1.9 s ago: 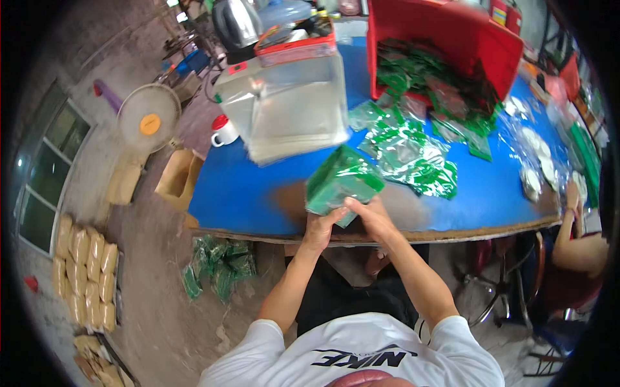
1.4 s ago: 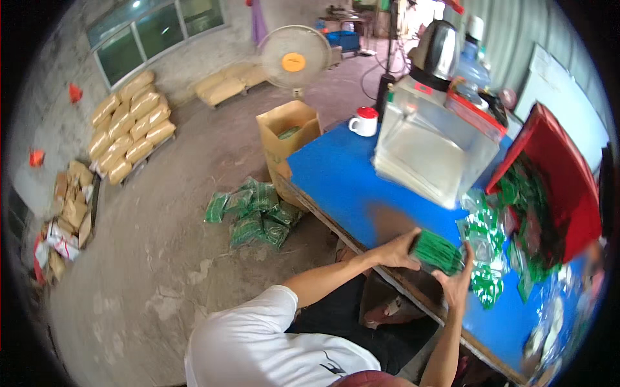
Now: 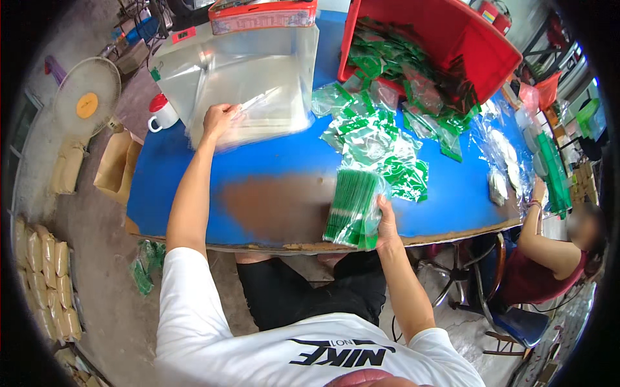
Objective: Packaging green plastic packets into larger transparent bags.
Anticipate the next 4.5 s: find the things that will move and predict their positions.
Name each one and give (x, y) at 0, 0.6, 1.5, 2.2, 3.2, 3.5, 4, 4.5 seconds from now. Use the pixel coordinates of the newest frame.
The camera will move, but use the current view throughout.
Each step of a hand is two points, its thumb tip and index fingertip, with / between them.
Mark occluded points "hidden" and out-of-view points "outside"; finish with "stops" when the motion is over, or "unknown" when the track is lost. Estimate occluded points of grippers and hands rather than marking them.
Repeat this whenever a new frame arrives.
thick stack of green packets: (356, 208) (349, 199) (338, 206) (372, 224) (352, 184) (345, 207) (344, 236) (318, 229)
large transparent bag: (254, 108) (263, 181) (336, 216) (319, 202) (364, 177) (341, 203) (360, 246) (342, 241)
left hand: (240, 107)/(234, 114) (275, 174)/(262, 174) (333, 204)/(318, 208) (347, 196)/(341, 199) (395, 284)/(390, 284) (398, 175)/(394, 158) (448, 219)/(464, 197) (264, 210)/(297, 199)
right hand: (378, 195)/(358, 190) (369, 191)/(351, 185) (338, 192)/(335, 186) (385, 208)/(372, 208) (355, 174)/(354, 161) (340, 202)/(339, 180) (320, 250)/(320, 218) (304, 215)/(303, 205)

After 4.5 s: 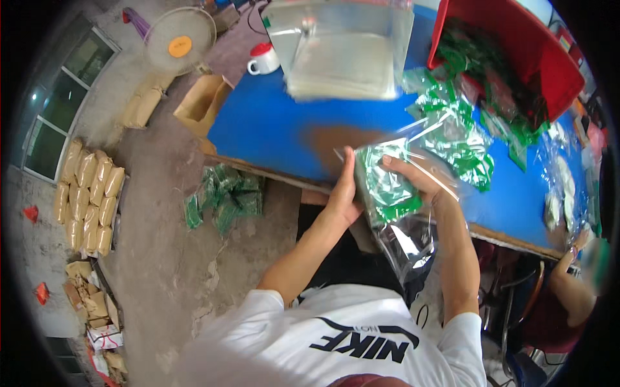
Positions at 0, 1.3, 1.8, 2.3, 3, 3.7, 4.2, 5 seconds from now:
thick stack of green packets: (387, 182) (342, 158) (339, 148) (325, 141) (287, 116) stops
large transparent bag: (407, 198) (345, 191) (335, 178) (323, 159) (286, 141) stops
left hand: (345, 146)/(375, 151) (303, 146)/(312, 148) (265, 114)/(245, 95) (326, 164)/(320, 133) (362, 204)/(368, 202) (364, 213)/(365, 204) (350, 206)/(347, 197) (345, 212)/(346, 201)
right hand: (381, 158)/(379, 157) (372, 151)/(352, 156) (357, 260)/(342, 259) (411, 131)/(434, 114) (394, 182)/(405, 161) (401, 194)/(395, 178) (424, 148)/(434, 123) (381, 210)/(382, 197)

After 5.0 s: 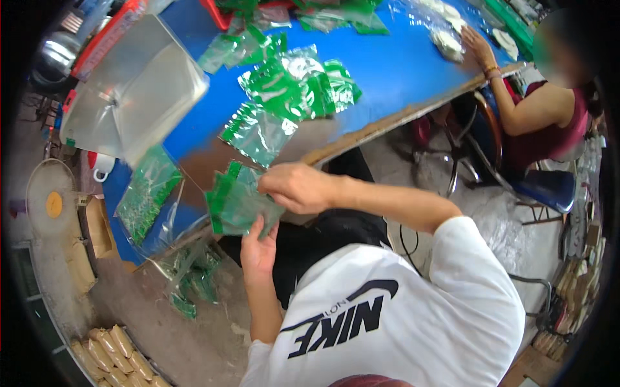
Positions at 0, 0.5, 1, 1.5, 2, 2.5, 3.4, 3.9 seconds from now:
fanned bunch of green packets: (242, 201) (248, 204) (252, 218) (261, 189) (240, 216) (255, 212) (238, 208) (239, 203)
green plastic packet: hidden hidden (255, 110) (255, 110) (255, 110) (255, 110) (279, 112) (380, 165)
green plastic packet: hidden (277, 86) (278, 165) (284, 150) hidden hidden hidden hidden
green plastic packet: hidden hidden (295, 120) (295, 120) (263, 143) (263, 195) hidden hidden
left hand: (258, 218)/(253, 207) (260, 216)/(255, 204) (265, 233)/(259, 215) (270, 205)/(274, 188) (249, 237)/(232, 215) (261, 231)/(255, 212) (248, 223)/(245, 207) (249, 217)/(246, 201)
right hand: (276, 197)/(267, 186) (259, 130)/(268, 97) (316, 173)/(288, 160) (305, 163)/(291, 162) (283, 176)/(277, 143) (253, 179)/(267, 188) (292, 134)/(289, 119) (387, 173)/(381, 163)

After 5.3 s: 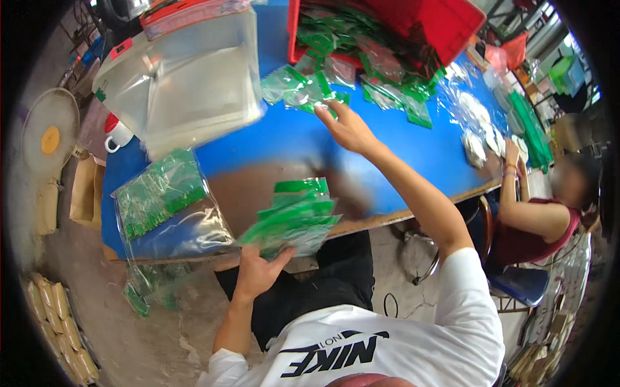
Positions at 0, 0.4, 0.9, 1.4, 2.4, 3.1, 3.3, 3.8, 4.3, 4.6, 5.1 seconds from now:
fanned bunch of green packets: (289, 227) (280, 270) (269, 255) (276, 246) (269, 243) (262, 247) (267, 252) (266, 253) (266, 240) (271, 241) (260, 250)
green plastic packet: hidden hidden (382, 156) (377, 163) (306, 206) hidden hidden hidden hidden hidden hidden
green plastic packet: hidden hidden (339, 121) (339, 121) (339, 121) (329, 123) (310, 141) (311, 197) (311, 197) (311, 197) hidden
loose pile of green packets: (397, 95) (397, 95) (397, 95) (397, 95) (397, 95) (397, 95) (397, 95) (394, 93) (361, 123) (366, 133) (366, 133)
left hand: (292, 248)/(284, 229) (287, 294)/(278, 275) (276, 281)/(272, 259) (281, 266)/(278, 248) (277, 267)/(281, 245) (274, 268)/(268, 247) (277, 278)/(272, 253) (277, 274)/(265, 253) (276, 260)/(267, 239) (279, 259)/(272, 242) (267, 270)/(260, 249)
right hand: (316, 110)/(324, 102) (291, 95)/(306, 74) (324, 175)/(325, 140) (330, 224)/(332, 200) (328, 224)/(315, 213) (331, 135)/(329, 124) (319, 156)/(328, 145) (378, 76)/(399, 61) (344, 139)/(352, 109) (366, 114)/(371, 102) (317, 145)/(325, 130)

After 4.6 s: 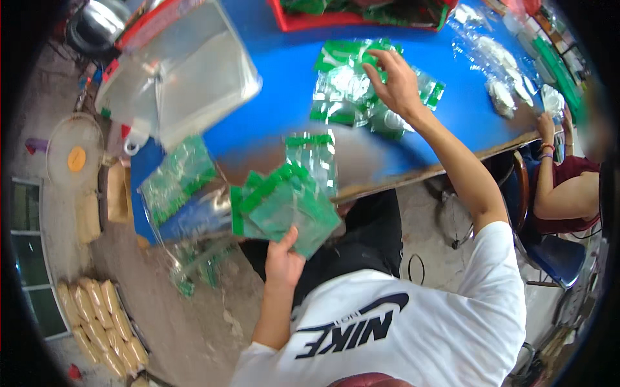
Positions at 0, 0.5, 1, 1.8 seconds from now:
fanned bunch of green packets: (285, 209) (274, 218) stops
left hand: (291, 226)/(287, 209) (280, 238)/(276, 217) (275, 238)/(270, 217) (282, 237)/(276, 218)
right hand: (367, 66)/(371, 53) (319, 107)/(327, 89) (312, 199)/(298, 193) (326, 85)/(331, 65)

